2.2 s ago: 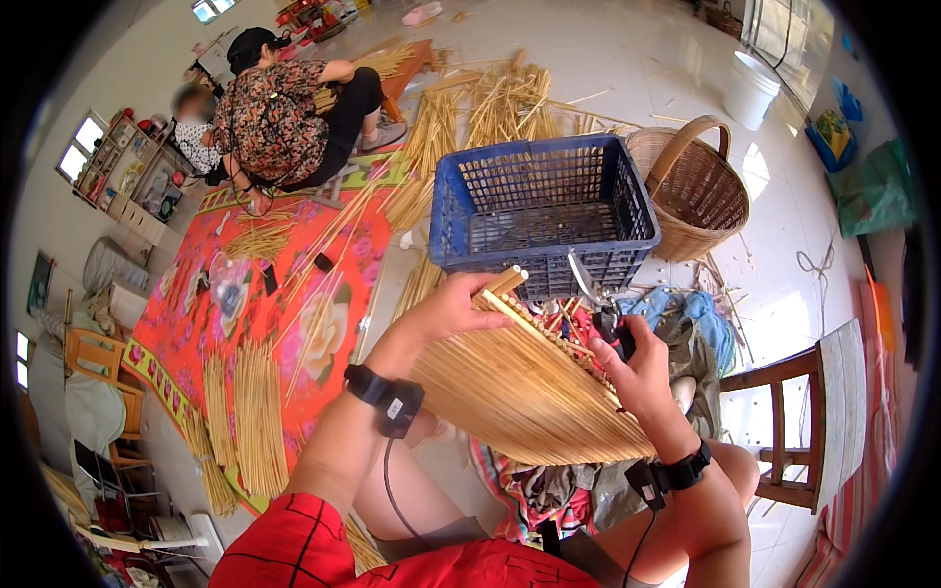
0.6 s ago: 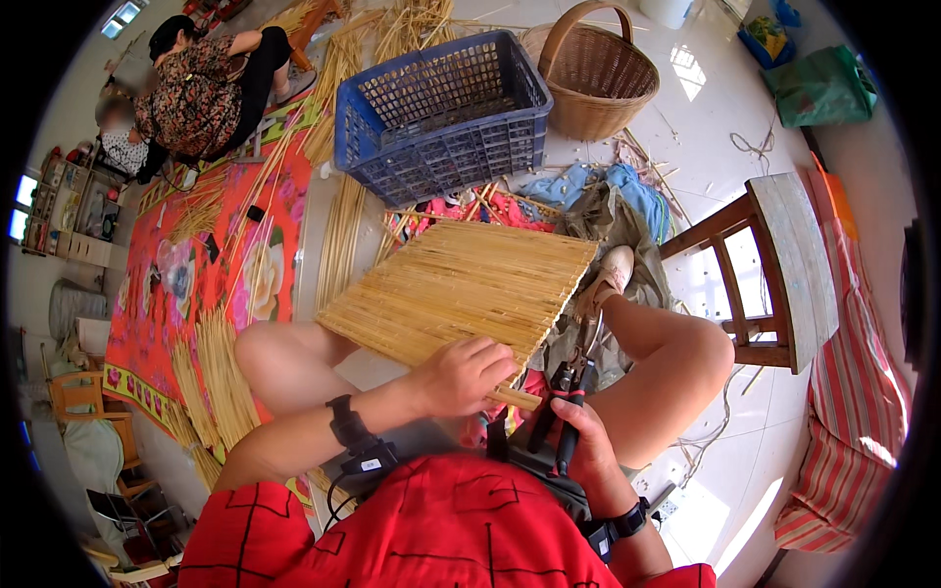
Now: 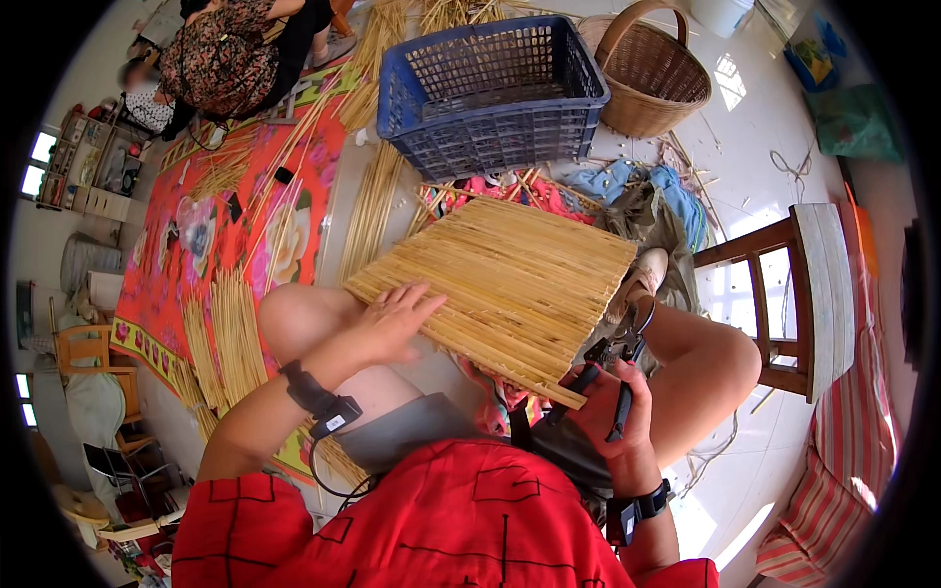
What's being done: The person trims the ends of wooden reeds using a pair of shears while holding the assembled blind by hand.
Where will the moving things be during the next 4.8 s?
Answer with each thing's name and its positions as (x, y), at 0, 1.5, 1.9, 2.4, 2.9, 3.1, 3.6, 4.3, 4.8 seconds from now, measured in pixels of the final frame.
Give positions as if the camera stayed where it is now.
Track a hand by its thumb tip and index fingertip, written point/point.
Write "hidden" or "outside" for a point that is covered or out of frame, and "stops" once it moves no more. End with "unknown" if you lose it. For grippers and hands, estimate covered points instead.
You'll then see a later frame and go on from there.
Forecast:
woven reed blind panel: (497, 288) (513, 224) (470, 198) (442, 185) (435, 154) (438, 157) stops
black-handled pruning shears: (615, 365) (687, 259) (607, 208) (586, 170) (532, 146) (532, 143) (537, 133) (533, 133) (530, 127)
left hand: (415, 349)/(443, 296) (445, 175)/(452, 164) (396, 168)/(403, 148) (446, 127)/(439, 114) (446, 112)/(436, 102) (461, 113)/(449, 104) (467, 113)/(456, 102) (453, 105)/(444, 97) (450, 106)/(442, 96)
right hand: (623, 361)/(579, 367) (667, 269)/(653, 252) (578, 230)/(577, 202) (563, 201)/(580, 150) (523, 178)/(556, 134) (515, 173)/(550, 131) (525, 167)/(560, 128) stops

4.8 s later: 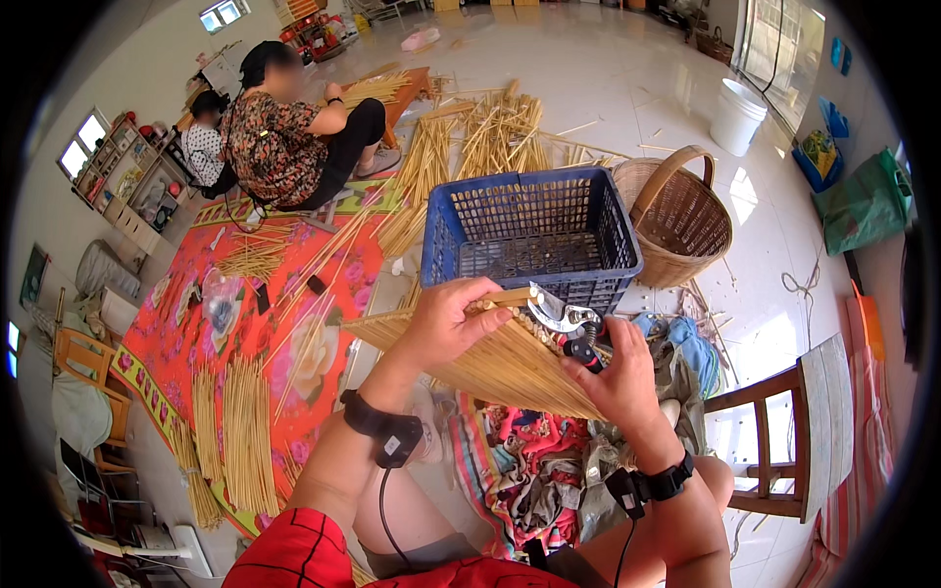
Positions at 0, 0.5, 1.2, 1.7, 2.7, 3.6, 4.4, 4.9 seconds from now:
left hand: (510, 314)/(502, 297) (513, 320)/(502, 302) (506, 316)/(496, 299) (517, 324)/(506, 305) (512, 323)/(500, 302) (512, 324)/(502, 303) (489, 306)/(481, 288) (508, 324)/(500, 307)
right hand: (568, 362)/(603, 330) (573, 362)/(600, 334) (570, 369)/(601, 341) (567, 366)/(598, 335) (574, 365)/(600, 348) (554, 367)/(588, 344) (563, 371)/(595, 351) (556, 367)/(591, 339)

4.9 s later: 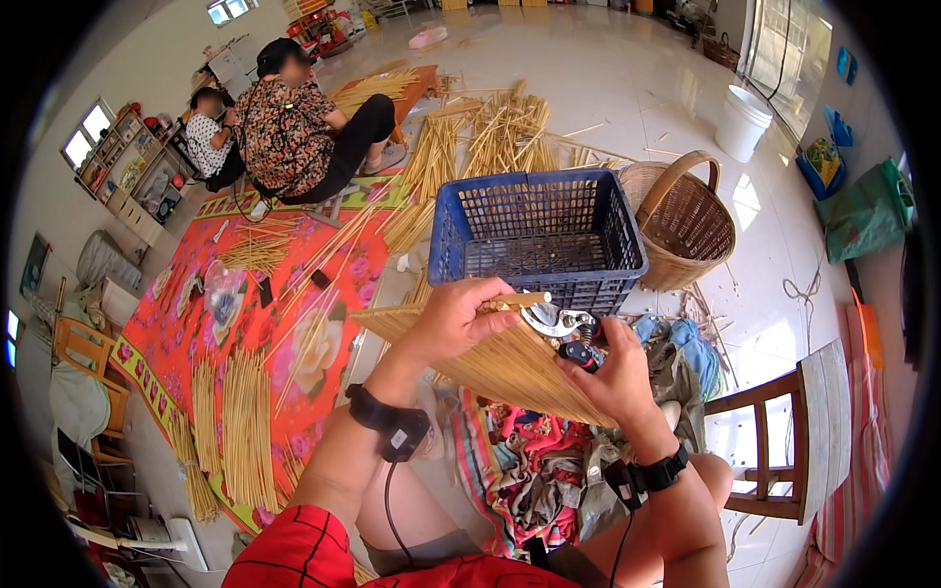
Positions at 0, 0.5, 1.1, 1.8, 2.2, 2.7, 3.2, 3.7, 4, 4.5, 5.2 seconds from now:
left hand: (520, 319)/(511, 302) (518, 337)/(510, 317) (510, 321)/(503, 303) (513, 324)/(505, 304) (516, 324)/(509, 305) (499, 308)/(495, 291) (514, 312)/(505, 299) (515, 313)/(504, 298) (506, 307)/(499, 291) (515, 308)/(510, 290) (535, 324)/(525, 302)

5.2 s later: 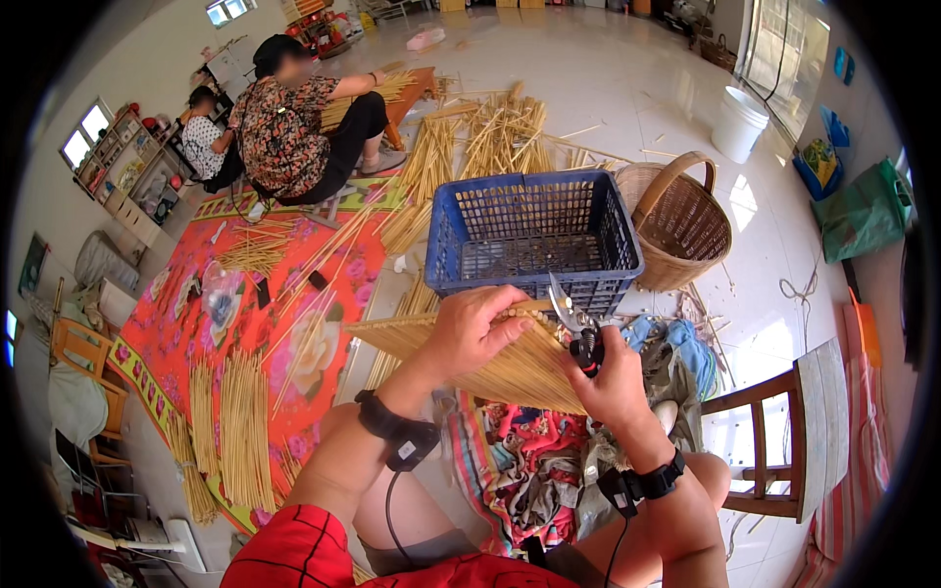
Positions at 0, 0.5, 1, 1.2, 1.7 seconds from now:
right hand: (563, 362)/(597, 349) (584, 357)/(613, 345) (560, 365)/(595, 339) stops

